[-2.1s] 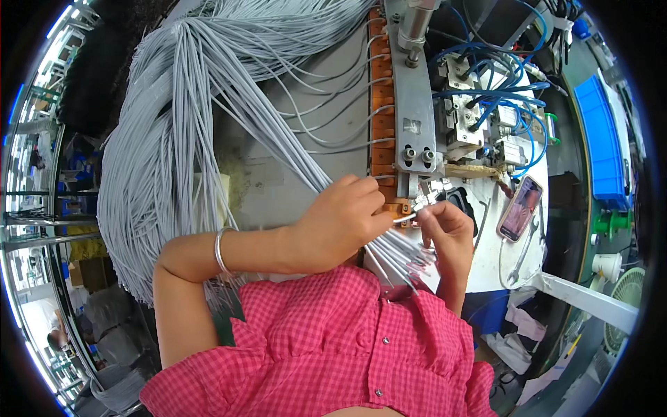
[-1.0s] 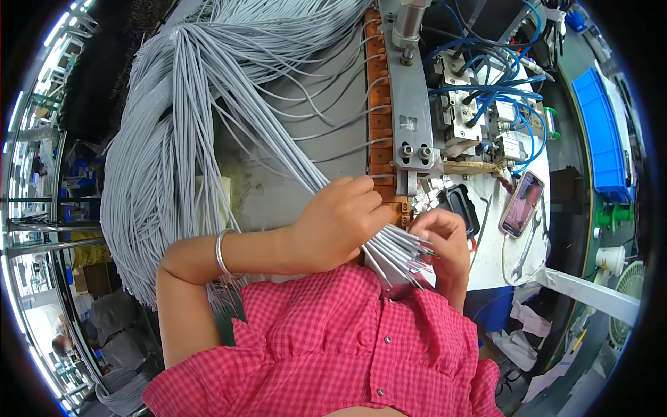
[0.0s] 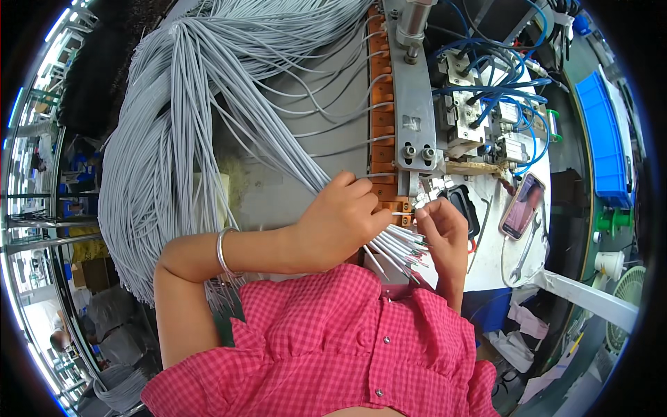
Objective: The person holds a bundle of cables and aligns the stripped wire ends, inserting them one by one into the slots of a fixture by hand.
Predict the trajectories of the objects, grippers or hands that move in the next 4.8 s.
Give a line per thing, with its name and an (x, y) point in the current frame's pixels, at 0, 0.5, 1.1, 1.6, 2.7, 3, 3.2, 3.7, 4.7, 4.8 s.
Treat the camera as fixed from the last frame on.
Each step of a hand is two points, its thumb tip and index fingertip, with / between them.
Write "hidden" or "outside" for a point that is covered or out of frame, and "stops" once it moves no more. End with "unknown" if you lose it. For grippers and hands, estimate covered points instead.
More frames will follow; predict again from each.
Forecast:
right hand: (420, 211)/(421, 218) (418, 215)/(419, 217) (417, 216)/(420, 211) (422, 218)/(422, 217) (419, 217)/(419, 213) (413, 230)/(413, 226) (419, 220)/(419, 216) (418, 210)/(419, 217) (413, 235)/(414, 232) (419, 224)/(422, 221)

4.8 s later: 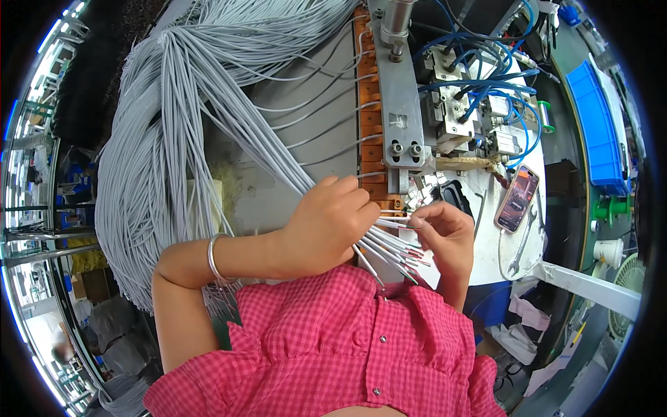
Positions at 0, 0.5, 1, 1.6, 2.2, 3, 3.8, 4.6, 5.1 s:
left hand: (354, 233)/(361, 223) (346, 232)/(361, 220) (352, 232)/(369, 218) (352, 231)/(365, 216) (355, 231)/(365, 223) (350, 226)/(369, 216) (352, 227)/(361, 219) (350, 225)/(367, 217) (352, 231)/(372, 211)

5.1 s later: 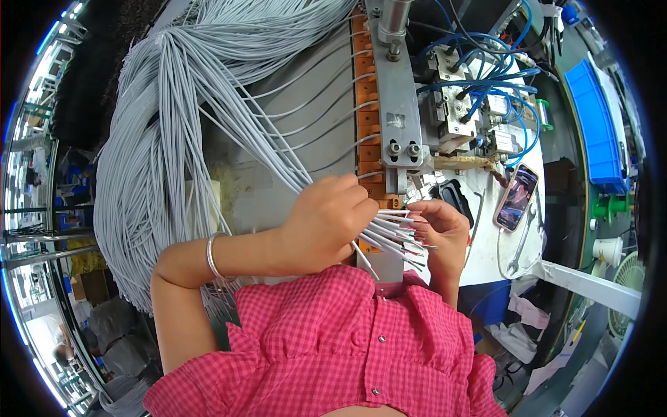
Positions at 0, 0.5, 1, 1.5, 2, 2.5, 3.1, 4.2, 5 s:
left hand: (351, 231)/(371, 211) (356, 233)/(365, 222) (357, 229)/(371, 219) (348, 225)/(364, 214) (349, 230)/(362, 220) (354, 229)/(361, 224) (356, 229)/(365, 222) (353, 229)/(363, 219) (353, 230)/(365, 226)
right hand: (409, 215)/(411, 208) (402, 235)/(401, 230) (415, 211)/(416, 216) (408, 212)/(408, 211) (410, 216)/(411, 209) (410, 221)/(412, 221) (413, 205)/(412, 211) (407, 226)/(406, 222) (412, 213)/(414, 217)

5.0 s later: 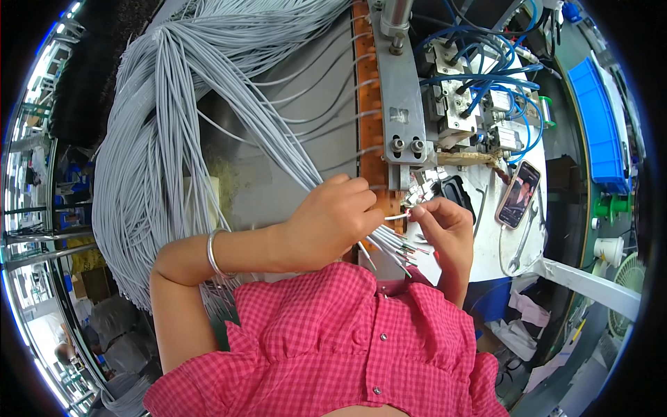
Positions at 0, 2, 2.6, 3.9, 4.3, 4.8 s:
bundle of grey cables: (285, 152) (268, 141) (267, 145) (274, 149) stops
left hand: (355, 227)/(367, 222) (331, 220)/(338, 215) (337, 220)/(342, 215) (351, 223)/(359, 216) (342, 224)/(374, 208) (343, 222)/(373, 205)
right hand: (415, 209)/(416, 214) (518, 358)/(520, 346) (531, 394)/(536, 383) (542, 350)/(543, 320) (483, 210)/(480, 175) (417, 206)/(417, 199)

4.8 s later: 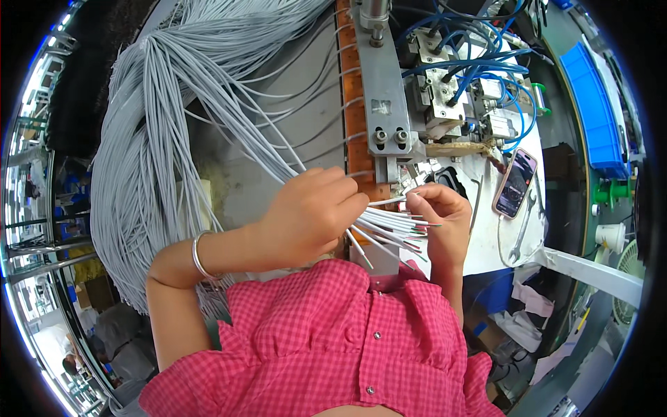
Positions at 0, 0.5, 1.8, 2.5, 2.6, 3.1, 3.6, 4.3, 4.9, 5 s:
left hand: (332, 218)/(362, 200) (335, 219)/(351, 207) (338, 221)/(360, 206) (338, 226)/(348, 218) (340, 228)/(351, 219) (340, 216)/(352, 207) (338, 220)/(352, 212) (338, 218)/(360, 206) (337, 220)/(350, 209) (338, 221)/(349, 210)
right hand: (408, 198)/(408, 192) (394, 221)/(392, 219) (402, 205)/(401, 198) (399, 210)/(400, 208) (402, 209)/(405, 210) (402, 198)/(405, 208) (404, 197)/(407, 206) (406, 203)/(406, 199) (399, 219)/(397, 217) (404, 210)/(403, 210)

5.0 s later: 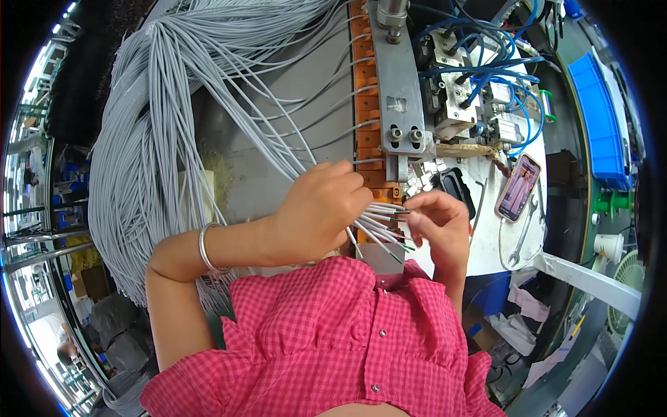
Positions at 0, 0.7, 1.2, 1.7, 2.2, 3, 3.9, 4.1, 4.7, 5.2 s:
right hand: (409, 209)/(409, 209) (407, 200)/(407, 202) (405, 204)/(405, 200) (407, 210)/(409, 210) (407, 197)/(407, 201) (404, 202)/(405, 202) (410, 197)/(413, 201) (410, 195)/(411, 205) (406, 201)/(407, 198) (407, 212)/(403, 207)

